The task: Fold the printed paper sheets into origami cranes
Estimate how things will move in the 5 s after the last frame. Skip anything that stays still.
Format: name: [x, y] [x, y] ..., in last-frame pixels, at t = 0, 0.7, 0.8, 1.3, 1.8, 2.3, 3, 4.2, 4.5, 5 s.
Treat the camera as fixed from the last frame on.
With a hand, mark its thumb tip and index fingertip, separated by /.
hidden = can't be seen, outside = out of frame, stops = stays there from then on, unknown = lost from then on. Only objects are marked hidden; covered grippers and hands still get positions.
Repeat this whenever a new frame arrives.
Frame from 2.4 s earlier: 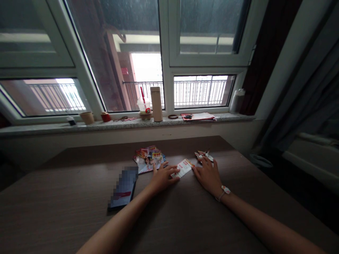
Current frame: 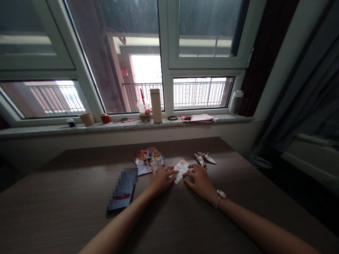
right hand: [185, 178]/[183, 175] [193, 169]/[193, 166] [193, 168]/[193, 166] [189, 176]/[184, 171] [188, 179]/[185, 175] [189, 177]/[186, 177] [186, 172]/[183, 171] [183, 176]/[183, 173] stops

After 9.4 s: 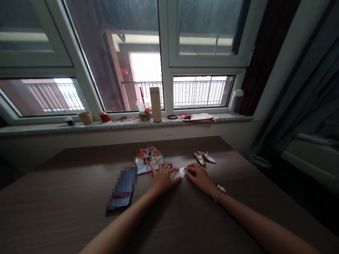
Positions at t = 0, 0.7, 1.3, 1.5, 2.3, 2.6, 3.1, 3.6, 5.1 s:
right hand: [187, 172]/[183, 170] [187, 172]/[183, 172] [187, 172]/[183, 172] [187, 175]/[182, 174] [192, 169]/[190, 168] [193, 168]/[191, 167] [189, 168]/[190, 169] [187, 172]/[190, 169] [187, 174]/[185, 172]

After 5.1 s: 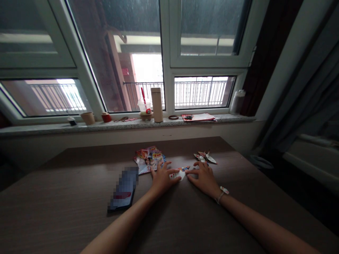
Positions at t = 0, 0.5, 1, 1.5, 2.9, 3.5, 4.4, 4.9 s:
left hand: [180, 178]/[179, 171] [180, 178]/[179, 171] [181, 180]/[180, 174] [181, 180]/[180, 174] [180, 179]/[180, 173] [181, 183]/[180, 172] [179, 179]/[178, 173] [177, 170]/[178, 165]
right hand: [189, 174]/[186, 172] [192, 169]/[191, 166] [192, 167]/[193, 169] [187, 175]/[191, 169] [192, 170]/[191, 166] [189, 174]/[185, 171] [189, 173]/[185, 170] [191, 170]/[188, 171]

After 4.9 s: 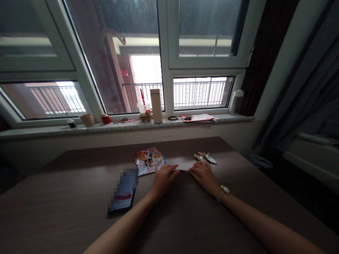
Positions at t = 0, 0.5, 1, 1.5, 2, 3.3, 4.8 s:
left hand: [177, 171]/[178, 166] [175, 175]/[179, 168] [180, 179]/[181, 171] [180, 179]/[182, 171] [180, 179]/[181, 172] [182, 181]/[184, 175] [183, 177]/[184, 171]
right hand: [191, 171]/[188, 172] [193, 171]/[188, 168] [190, 173]/[187, 172] [188, 175]/[185, 175] [187, 181]/[185, 176] [189, 173]/[185, 171] [187, 172]/[183, 168]

